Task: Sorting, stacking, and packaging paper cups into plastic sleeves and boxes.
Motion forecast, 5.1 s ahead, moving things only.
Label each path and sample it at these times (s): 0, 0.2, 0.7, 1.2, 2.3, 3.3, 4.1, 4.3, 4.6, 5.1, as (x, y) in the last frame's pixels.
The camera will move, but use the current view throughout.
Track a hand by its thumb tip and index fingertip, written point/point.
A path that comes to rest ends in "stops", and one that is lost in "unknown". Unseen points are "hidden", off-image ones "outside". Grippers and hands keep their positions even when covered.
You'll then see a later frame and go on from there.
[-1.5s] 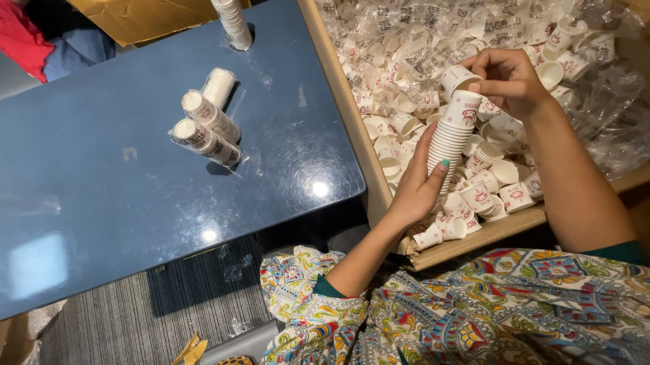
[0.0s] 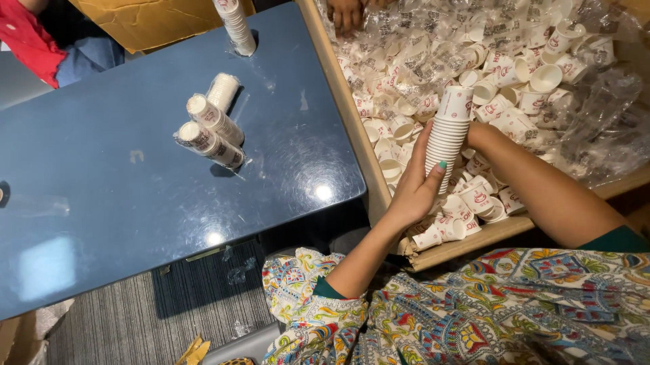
tall stack of nested paper cups: (447, 140) (445, 140) (447, 140) (447, 144) (439, 150) (421, 131) (313, 128) (316, 134) (319, 140) (318, 143)
white paper cup with red print: hidden hidden (475, 60) (463, 83) (441, 111) (415, 94) (304, 110) (313, 120) (317, 129) (316, 129)
left hand: (444, 162)/(429, 122) (444, 163)/(429, 122) (444, 165)/(430, 123) (444, 164)/(429, 123) (446, 171)/(421, 121) (432, 158)/(401, 118) (330, 152)/(301, 130) (324, 161)/(298, 137) (327, 161)/(306, 137) (342, 153)/(299, 125)
right hand: (444, 127)/(440, 114) (442, 127)/(437, 113) (462, 71)/(469, 54) (475, 83)/(471, 69) (458, 116)/(445, 99) (452, 124)/(454, 116) (449, 92)/(443, 88) (449, 107)/(428, 99) (451, 88)/(442, 85) (314, 144)/(299, 118)

